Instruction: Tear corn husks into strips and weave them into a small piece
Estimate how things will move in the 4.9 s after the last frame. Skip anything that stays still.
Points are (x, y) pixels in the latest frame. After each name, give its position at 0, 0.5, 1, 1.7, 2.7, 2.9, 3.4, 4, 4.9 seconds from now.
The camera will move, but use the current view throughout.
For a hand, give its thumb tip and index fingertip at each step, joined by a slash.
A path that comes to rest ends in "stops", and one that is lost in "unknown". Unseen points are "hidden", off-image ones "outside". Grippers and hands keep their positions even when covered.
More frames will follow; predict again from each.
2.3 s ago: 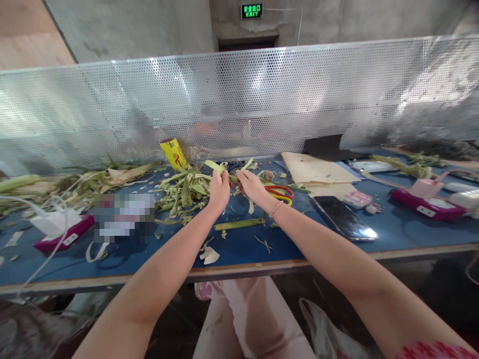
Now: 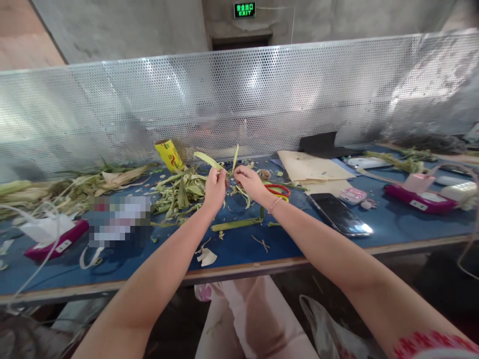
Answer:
right hand: (234, 175)/(236, 178) (228, 178)/(234, 183) (228, 173)/(233, 179) (232, 170)/(234, 174) (233, 162)/(240, 171) (232, 163)/(239, 171) (232, 166)/(237, 172) (234, 177)/(236, 180) (235, 177)/(236, 182)

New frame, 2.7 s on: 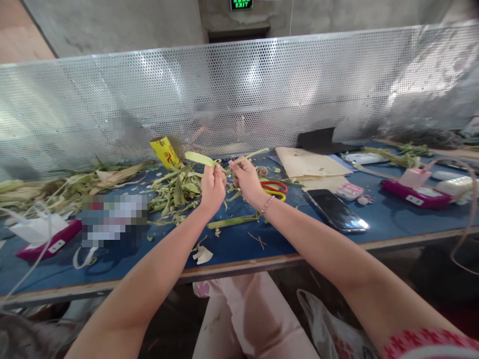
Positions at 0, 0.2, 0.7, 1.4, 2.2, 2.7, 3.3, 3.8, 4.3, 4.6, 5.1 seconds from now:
left hand: (221, 163)/(219, 172) (221, 163)/(218, 172) (223, 161)/(218, 170) (217, 161)/(214, 171) (216, 161)/(214, 172) (217, 161)/(214, 171) (224, 168)/(225, 172) (232, 173)/(230, 178) (227, 176)/(229, 177) (226, 175)/(227, 177) (222, 175)/(227, 177)
right hand: (228, 159)/(236, 169) (228, 160)/(235, 168) (227, 163)/(232, 169) (229, 174)/(232, 177) (230, 175)/(232, 179) (228, 173)/(232, 181) (225, 183)/(225, 187) (234, 170)/(229, 174) (231, 173)/(231, 179) (233, 172)/(231, 169) (234, 175)/(228, 175)

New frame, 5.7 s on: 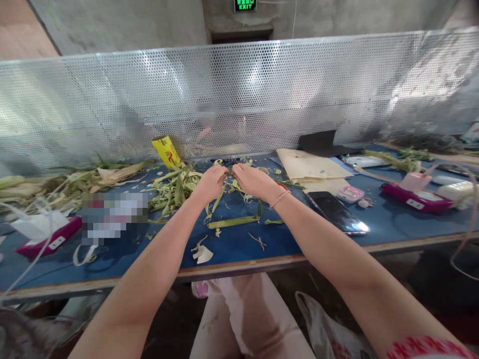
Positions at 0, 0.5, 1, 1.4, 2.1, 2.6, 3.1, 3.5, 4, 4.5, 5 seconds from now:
woven pale green corn husk strips: (229, 175) (230, 177) (230, 178) (230, 174) (229, 172) (230, 172) (226, 172) (223, 174) (223, 186) (226, 185) (225, 179)
left hand: (225, 174)/(230, 177) (226, 176)/(231, 177) (226, 175)/(231, 177) (223, 170)/(225, 163) (224, 173)/(229, 172) (224, 172)/(229, 171) (215, 170)/(221, 168) (208, 168)/(208, 165) (216, 186)/(218, 176) (225, 191)/(231, 181) (221, 188)/(226, 179)
right hand: (236, 176)/(234, 176) (234, 178)/(234, 183) (239, 172)/(232, 175) (236, 175)/(232, 179) (233, 174)/(230, 176) (232, 173)/(228, 176) (240, 169)/(238, 174) (246, 171)/(245, 172) (237, 193)/(231, 187) (233, 191)/(230, 186) (240, 171)/(242, 166)

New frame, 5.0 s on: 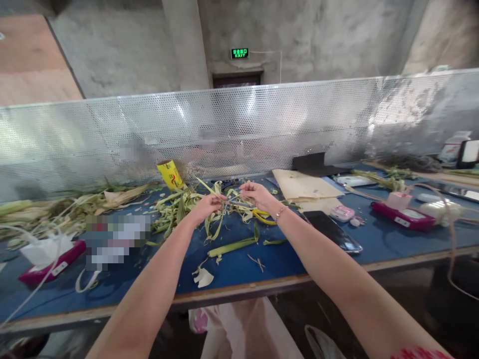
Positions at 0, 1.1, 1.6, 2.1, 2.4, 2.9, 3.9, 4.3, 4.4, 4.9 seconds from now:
woven pale green corn husk strips: (227, 200) (224, 196) (218, 198) (224, 202) (234, 200) (238, 201) (231, 199) stops
left hand: (223, 208)/(227, 200) (230, 204)/(227, 206) (216, 189)/(210, 202) (221, 188)/(222, 196) (234, 206)/(233, 192) (241, 204)/(238, 204) (228, 196)/(224, 202) (227, 200)/(225, 203) (228, 202)/(228, 204) (235, 203)/(229, 209)
right hand: (240, 193)/(242, 188) (227, 197)/(225, 197) (240, 187)/(235, 178) (232, 196)/(224, 190) (241, 193)/(239, 194) (236, 191)/(235, 200) (239, 202)/(239, 193) (238, 196)/(233, 200) (237, 194)/(232, 199) (235, 193)/(232, 195)

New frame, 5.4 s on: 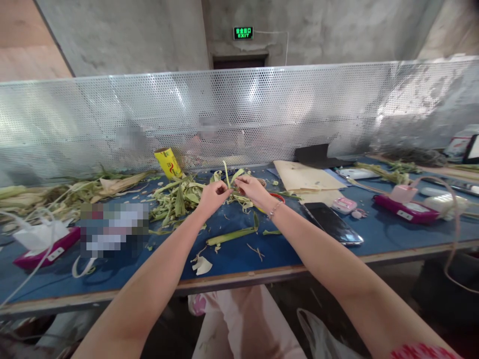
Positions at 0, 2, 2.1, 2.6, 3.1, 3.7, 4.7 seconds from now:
left hand: (232, 191)/(226, 195) (233, 193)/(228, 192) (233, 193)/(229, 192) (236, 191)/(232, 189) (232, 183)/(233, 187) (234, 187)/(233, 186) (231, 186)/(232, 190)
right hand: (235, 181)/(232, 184) (228, 187)/(240, 193) (227, 188)/(239, 194) (229, 187)/(229, 178) (230, 184)/(227, 184) (231, 180)/(239, 188) (232, 183)/(237, 190)

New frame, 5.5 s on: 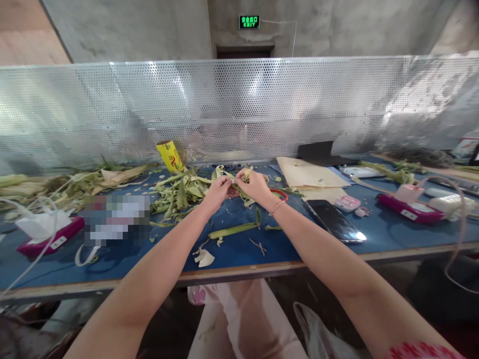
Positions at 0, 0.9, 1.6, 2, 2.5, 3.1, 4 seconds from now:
woven pale green corn husk strips: (234, 182) (235, 181) (235, 182) (236, 183) (234, 179) (225, 179) (224, 179)
left hand: (233, 180)/(233, 183) (234, 186)/(234, 179) (233, 181)/(232, 181) (236, 180)/(233, 181) (230, 177)/(226, 181) (207, 174)/(209, 176) (218, 168)/(222, 178)
right hand: (238, 180)/(236, 180) (238, 178)/(239, 178) (236, 177)/(237, 179) (233, 177)/(237, 179) (245, 159)/(234, 172) (234, 173)/(225, 175) (230, 180)/(219, 172)

